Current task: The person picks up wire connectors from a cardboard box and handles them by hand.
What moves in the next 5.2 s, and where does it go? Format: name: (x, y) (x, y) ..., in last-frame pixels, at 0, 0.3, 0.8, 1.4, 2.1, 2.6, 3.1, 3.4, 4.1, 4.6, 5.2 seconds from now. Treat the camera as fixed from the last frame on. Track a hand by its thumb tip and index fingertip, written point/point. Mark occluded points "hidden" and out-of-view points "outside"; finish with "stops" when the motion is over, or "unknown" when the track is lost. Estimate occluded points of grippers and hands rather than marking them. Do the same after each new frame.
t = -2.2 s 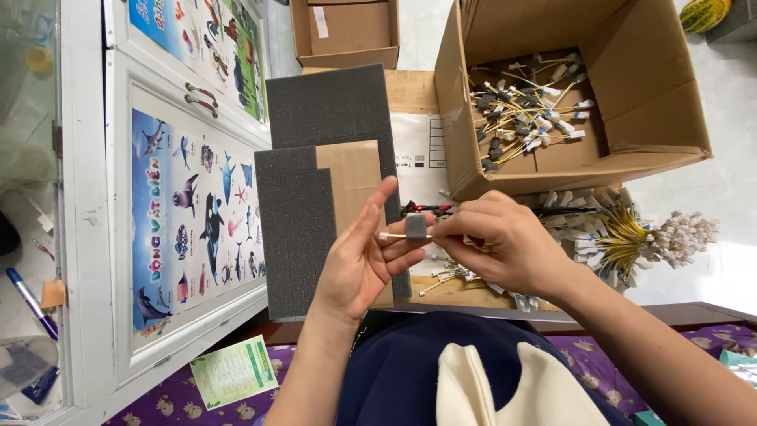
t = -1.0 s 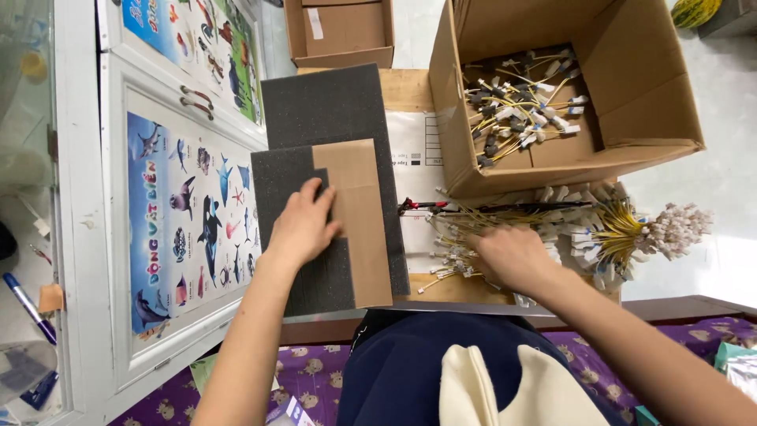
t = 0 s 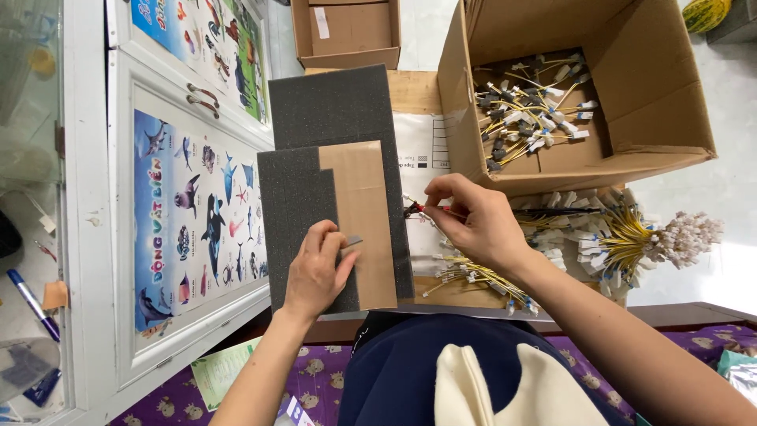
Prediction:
yellow wire with white connectors: (442, 211) (428, 212) (448, 210) (450, 211) (445, 238) (451, 235) hidden hidden hidden hidden hidden
small gray foam piece: (351, 243) (378, 232) (436, 221) (438, 213) (432, 239) (439, 236) hidden hidden hidden hidden hidden
small gray foam piece: hidden hidden hidden hidden hidden hidden hidden hidden (309, 157) (308, 140) (436, 219)
left hand: (354, 256)/(340, 245) (380, 240)/(365, 226) (428, 227)/(428, 221) (425, 215)/(432, 229) (440, 245)/(433, 201) (437, 258)/(417, 191) (319, 169)/(313, 150) (309, 170)/(313, 139) (315, 173)/(309, 156) (320, 168)/(296, 150) (428, 231)/(430, 231)
right hand: (430, 212)/(430, 191) (424, 213)/(426, 202) (451, 218)/(444, 204) (454, 215)/(450, 203) (461, 241)/(457, 231) (459, 233)/(461, 239) (533, 172)/(532, 157) (488, 261)/(482, 252) (458, 217)/(455, 208) (448, 213)/(447, 201) (449, 216)/(447, 205)

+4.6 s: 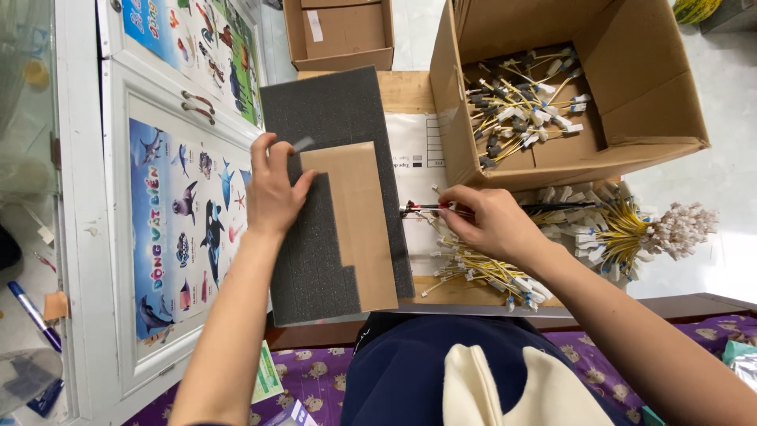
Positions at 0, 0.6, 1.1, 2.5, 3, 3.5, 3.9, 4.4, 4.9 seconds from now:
yellow wire with white connectors: (440, 208) (442, 210) (441, 209) (439, 236) (443, 238) (455, 209) (525, 146) stops
small gray foam piece: (302, 144) (431, 220) (429, 211) (427, 239) (430, 239) (442, 208) (533, 153) stops
yellow wire with white connectors: hidden hidden hidden hidden hidden hidden hidden (482, 254) (435, 208)
small gray foam piece: hidden hidden hidden hidden hidden hidden (321, 185) (324, 188) (339, 199)
left hand: (315, 172)/(289, 155) (423, 231)/(426, 232) (422, 218)/(422, 225) (408, 245)/(397, 187) (430, 257)/(410, 190) (411, 231)/(390, 175) (318, 212)/(315, 176) (329, 197)/(319, 184) (334, 204)/(327, 203)
right hand: (442, 213)/(441, 201) (443, 216)/(441, 205) (444, 215)/(442, 203) (445, 240)/(450, 239) (450, 239)/(451, 243) (459, 214)/(454, 217) (480, 260)/(479, 246) (479, 259)/(482, 252) (443, 218)/(442, 210)

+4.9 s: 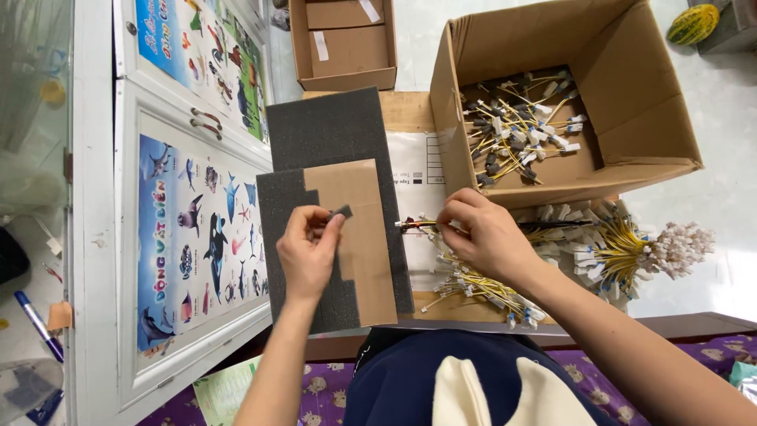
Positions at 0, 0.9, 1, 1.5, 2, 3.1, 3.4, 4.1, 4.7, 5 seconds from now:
yellow wire with white connectors: (435, 224) (440, 224) (440, 224) (446, 227) (443, 242) (435, 251) (440, 253) hidden hidden hidden
small gray foam piece: (342, 213) (429, 235) (430, 234) (432, 228) (434, 248) (426, 254) (430, 259) hidden hidden hidden
left hand: (337, 218)/(330, 217) (421, 248)/(418, 242) (422, 247)/(420, 242) (424, 236)/(432, 250) (432, 249)/(441, 229) (426, 256)/(406, 198) (421, 252)/(415, 212) (305, 191)/(300, 179) (299, 192)/(298, 164) (299, 193)/(297, 172)
right hand: (443, 234)/(442, 226) (443, 231)/(441, 218) (444, 231)/(442, 219) (449, 229)/(447, 217) (454, 249)/(448, 238) (451, 259)/(445, 244) (454, 262)/(445, 249) (479, 244)/(476, 233) (477, 256)/(477, 250) (479, 256)/(475, 252)

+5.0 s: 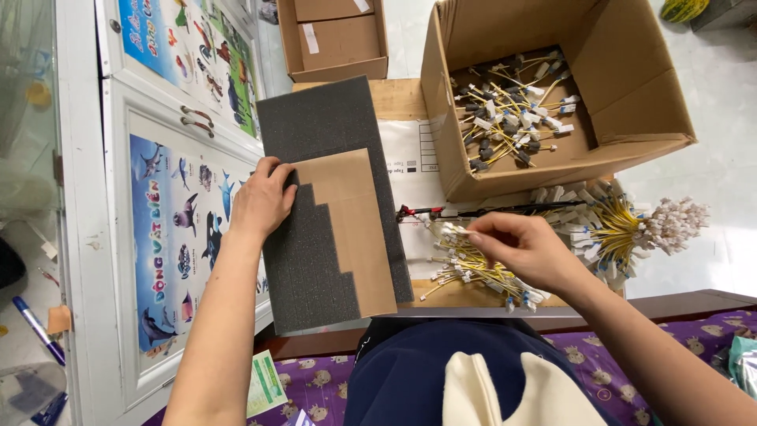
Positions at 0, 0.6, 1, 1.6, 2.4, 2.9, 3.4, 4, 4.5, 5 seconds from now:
yellow wire with white connectors: hidden (494, 241) (494, 220) (428, 212) (435, 197) (438, 214) (437, 215) (429, 216) (430, 230) (451, 226)
small gray foam piece: (291, 174) (282, 176) (283, 164) (340, 197) (412, 236) (422, 227) (421, 225) (411, 210) (416, 232) (439, 229)
yellow wire with white connectors: hidden hidden hidden hidden hidden hidden hidden (439, 202) (443, 208) (462, 208)
left hand: (292, 188)/(288, 167) (295, 188)/(282, 172) (299, 179)/(272, 169) (338, 210)/(331, 213) (405, 244)/(404, 240) (417, 230)/(413, 228) (419, 215)/(418, 222) (356, 197)/(425, 207) (421, 237)/(414, 198) (443, 249)/(420, 187)
right hand: (473, 242)/(469, 238) (500, 248)/(501, 241) (492, 234)/(491, 236) (427, 215)/(424, 209) (432, 203)/(433, 196) (440, 222)/(433, 205) (443, 223)/(432, 205) (435, 218)/(438, 218) (441, 230)/(439, 230) (458, 225)/(457, 230)

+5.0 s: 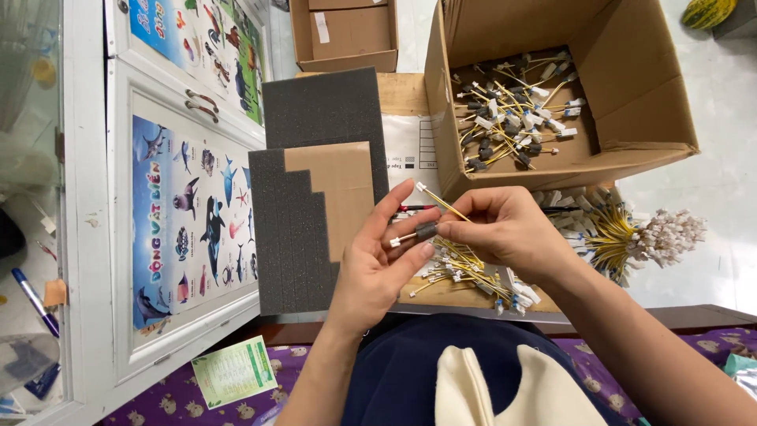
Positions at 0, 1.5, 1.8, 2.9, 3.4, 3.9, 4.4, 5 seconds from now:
yellow wire with white connectors: (451, 209) (415, 211) (423, 209) (429, 215) (416, 225) (416, 247) (425, 250) (522, 97)
small gray foam piece: hidden (274, 173) (294, 160) (419, 219) (401, 212) (404, 243) (412, 249) hidden
left hand: (427, 250)/(409, 186) (284, 174)/(264, 160) (295, 177)/(285, 169) (412, 212)/(418, 223) (340, 197)/(416, 211) (398, 243)/(401, 210) (407, 278)/(399, 212) (302, 183)/(294, 162)
right hand: (445, 227)/(445, 232) (418, 218)/(409, 202) (427, 218)/(422, 197) (432, 220)/(425, 205) (429, 227)/(422, 212) (430, 256)/(425, 243) (434, 253)/(434, 253) (529, 141)/(531, 121)

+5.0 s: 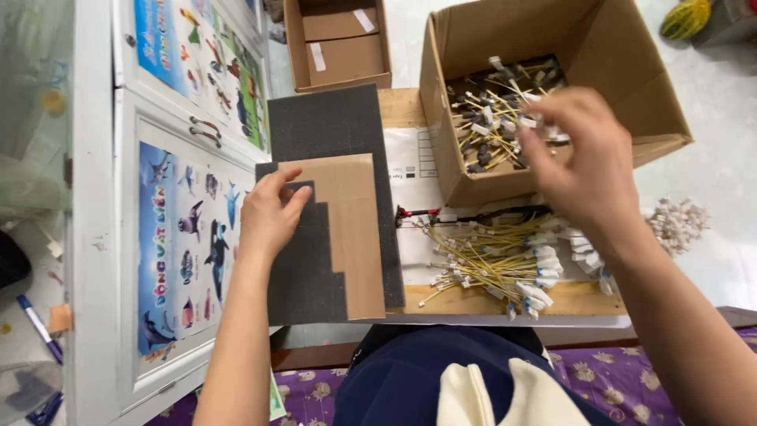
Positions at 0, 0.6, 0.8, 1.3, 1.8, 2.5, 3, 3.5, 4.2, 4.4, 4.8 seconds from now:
yellow wire with white connectors: hidden (433, 252) (452, 254) (417, 209) (429, 209) (429, 210) (429, 210) (431, 230) (433, 234) (431, 242) hidden
small gray foam piece: (306, 193) (304, 198) (298, 200) (337, 208) (417, 221) (419, 222) (419, 216) (417, 234) (418, 237) (420, 245) hidden
left hand: (306, 191)/(297, 170) (314, 211)/(300, 189) (316, 211)/(286, 186) (329, 214)/(320, 208) (408, 233)/(407, 227) (410, 239)/(408, 234) (416, 215)/(413, 220) (360, 208)/(426, 222) (412, 256)/(397, 190) (418, 254)/(401, 191) (306, 194)/(297, 171)
right hand: (526, 128)/(526, 108) (439, 259)/(438, 260) (457, 274)/(454, 275) (421, 215)/(414, 204) (433, 216)/(428, 200) (434, 216)/(429, 203) (436, 220)/(430, 203) (440, 236)/(435, 221) (440, 239)/(440, 231) (437, 238)/(442, 249) (510, 179)/(512, 168)

